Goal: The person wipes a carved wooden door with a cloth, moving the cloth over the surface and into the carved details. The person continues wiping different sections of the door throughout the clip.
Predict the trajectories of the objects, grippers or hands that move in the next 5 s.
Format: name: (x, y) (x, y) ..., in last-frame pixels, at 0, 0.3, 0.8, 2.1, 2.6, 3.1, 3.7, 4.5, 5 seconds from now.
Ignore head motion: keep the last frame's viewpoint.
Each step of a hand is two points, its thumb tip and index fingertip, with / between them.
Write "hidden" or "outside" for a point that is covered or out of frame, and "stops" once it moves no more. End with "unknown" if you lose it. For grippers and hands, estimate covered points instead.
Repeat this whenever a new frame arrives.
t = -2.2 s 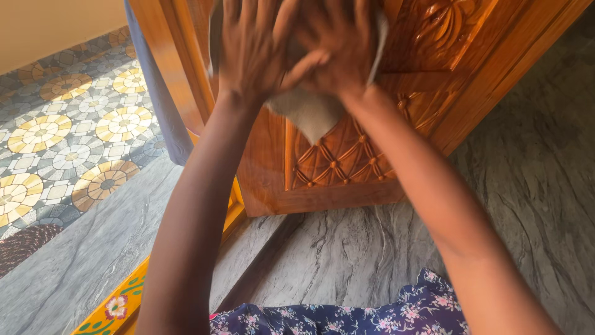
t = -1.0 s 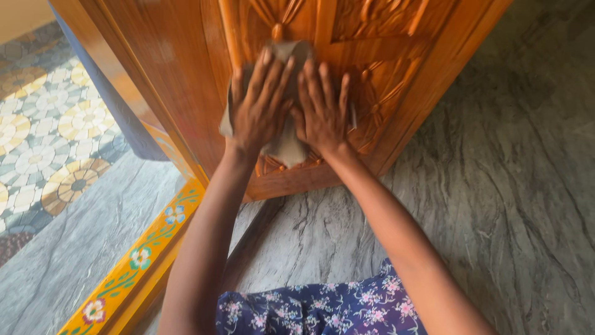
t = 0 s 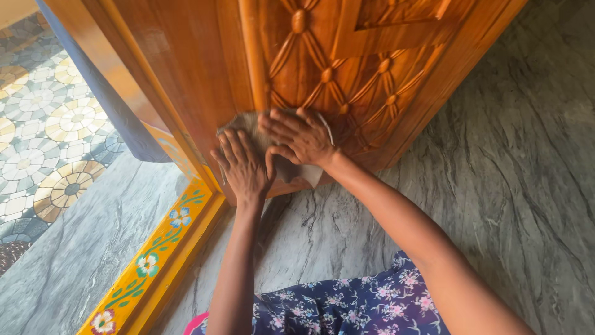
grey-brown cleaning cloth: (273, 147) (273, 161) (261, 168) (249, 176) (250, 174) (269, 157) (311, 157) (368, 123) (402, 116)
left hand: (271, 152)/(238, 133) (272, 178)/(240, 158) (279, 182)/(241, 171) (277, 183)/(232, 178) (276, 185)/(231, 177) (293, 175)/(256, 159) (342, 169)/(319, 141) (363, 113)/(394, 99) (422, 129)/(448, 101)
right hand: (269, 152)/(259, 126) (266, 161)/(243, 147) (242, 170)/(218, 168) (232, 179)/(208, 177) (233, 175)/(210, 175) (261, 160)/(245, 147) (317, 172)/(317, 158) (352, 143)/(373, 124) (365, 134)/(390, 118)

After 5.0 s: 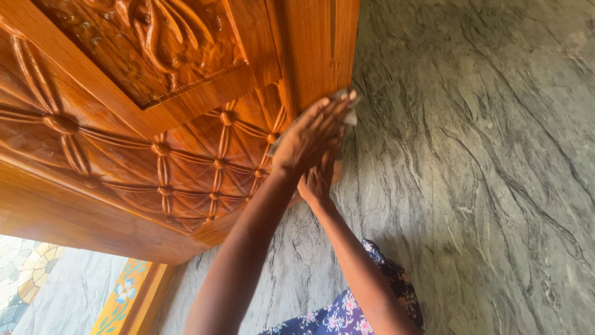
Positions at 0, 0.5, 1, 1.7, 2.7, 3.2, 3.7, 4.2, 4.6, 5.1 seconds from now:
grey-brown cleaning cloth: (316, 135) (284, 168) (239, 200) (269, 148) (250, 152) (234, 164) (202, 171) (153, 148) (101, 159) (90, 159)
left hand: (334, 147)/(349, 112) (287, 183)/(305, 157) (240, 208)/(258, 183) (273, 170)/(273, 134) (251, 153)/(232, 122) (233, 165)/(204, 137) (190, 190)/(168, 171) (183, 187)/(168, 168) (88, 159)/(24, 144) (84, 149)/(27, 123)
right hand: (290, 160)/(313, 136) (258, 195)/(282, 171) (235, 226)/(244, 201) (265, 183)/(282, 154) (263, 168)/(267, 136) (240, 172)/(244, 140) (194, 185)/(192, 160) (138, 166)/(121, 139) (115, 162)/(77, 140) (109, 155)/(108, 116)

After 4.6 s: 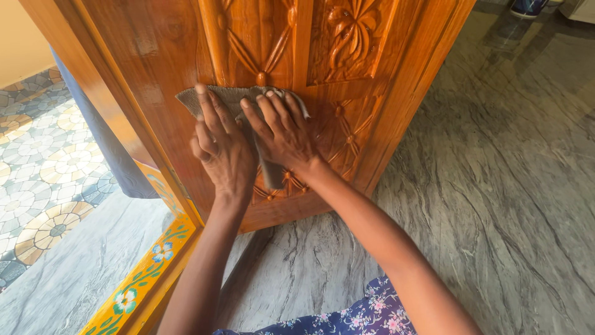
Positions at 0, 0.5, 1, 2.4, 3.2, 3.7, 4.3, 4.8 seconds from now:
grey-brown cleaning cloth: (249, 121) (243, 119) (229, 114) (238, 191) (244, 206) (246, 202) (234, 192) (224, 185)
left hand: (235, 119)/(208, 95) (237, 111)/(209, 81) (224, 123)/(201, 95) (258, 211)/(220, 202) (261, 217)/(232, 219) (264, 211)/(250, 216) (252, 203)/(249, 203) (255, 206)/(240, 198)
right hand: (252, 127)/(248, 102) (264, 119)/(274, 91) (240, 133)/(245, 98) (230, 201)/(210, 196) (237, 215)/(208, 224) (221, 215)/(194, 220) (210, 205)/(182, 209) (207, 198)/(179, 199)

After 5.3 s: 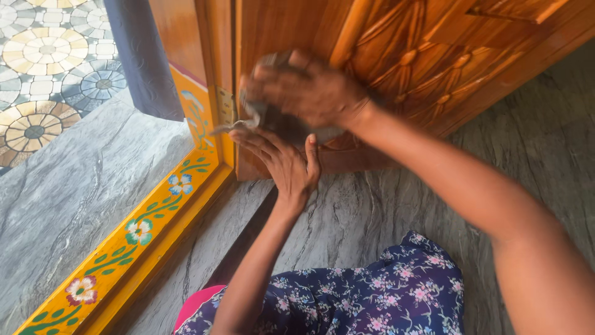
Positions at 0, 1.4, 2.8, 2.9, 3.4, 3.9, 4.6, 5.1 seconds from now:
grey-brown cleaning cloth: (284, 104) (340, 50) (396, 118) (388, 126) (357, 142) (355, 122) (437, 97) (412, 134)
left hand: (316, 140)/(260, 128) (352, 87)/(361, 36) (385, 138)/(426, 121) (376, 148)/(420, 130) (336, 149)/(374, 145) (352, 149)/(381, 119) (447, 123)/(474, 90) (406, 148)/(432, 143)
right hand: (277, 105)/(255, 89) (363, 63)/(368, 21) (372, 145)/(396, 131) (365, 150)/(392, 137) (338, 161)/(364, 147) (330, 158)/(351, 134) (414, 125)/(435, 106) (388, 145)/(408, 144)

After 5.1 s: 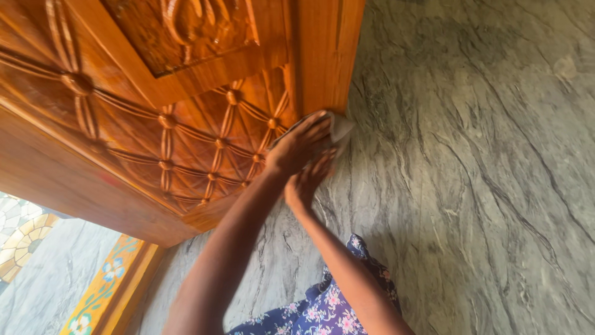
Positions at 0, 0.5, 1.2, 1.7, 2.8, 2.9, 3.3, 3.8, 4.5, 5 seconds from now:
grey-brown cleaning cloth: (314, 141) (250, 168) (232, 120) (219, 126) (161, 164) (145, 156) (136, 178) (120, 187) (117, 175) (113, 189)
left hand: (308, 160)/(335, 144) (239, 182)/(232, 154) (236, 140)/(206, 113) (224, 143)/(186, 112) (208, 195)/(166, 182) (198, 197)/(156, 184) (207, 200)/(168, 186) (210, 202)/(162, 189) (214, 202)/(183, 177) (152, 215)/(118, 211)
right hand: (295, 161)/(324, 150) (262, 180)/(285, 153) (212, 138)/(213, 104) (217, 131)/(242, 92) (136, 175)/(99, 151) (117, 176)/(82, 147) (126, 187)/(85, 166) (113, 200)/(66, 181) (108, 172)/(92, 128) (105, 198)/(58, 188)

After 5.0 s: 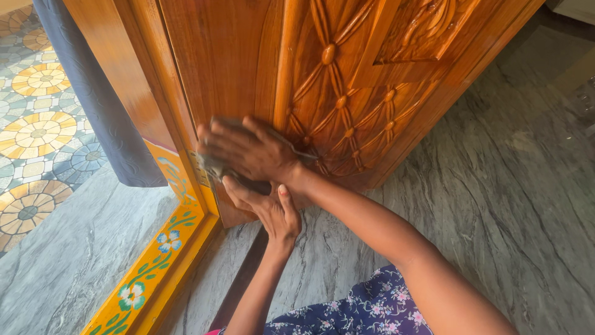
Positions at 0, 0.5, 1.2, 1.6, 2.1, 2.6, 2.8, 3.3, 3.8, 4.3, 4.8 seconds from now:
grey-brown cleaning cloth: (246, 156) (241, 168) (239, 163) (268, 179) (242, 177) (165, 62) (248, 6) (229, 19) (273, 54) (292, 62) (312, 111)
left hand: (283, 187)/(234, 179) (288, 184)/(233, 173) (287, 189)/(234, 174) (310, 197)/(260, 178) (294, 193)/(237, 177) (275, 100)/(178, 44) (335, 50)/outside (281, 20)/outside (335, 89)/(329, 20) (342, 101)/(342, 50) (341, 140)/(351, 104)
right hand: (227, 164)/(208, 144) (234, 176)/(219, 150) (238, 152)/(222, 139) (256, 172)/(240, 157) (229, 179)/(210, 159) (189, 71)/(166, 15) (218, 26)/outside (249, 44)/outside (275, 94)/(308, 49) (316, 108)/(331, 78) (332, 142)/(340, 127)

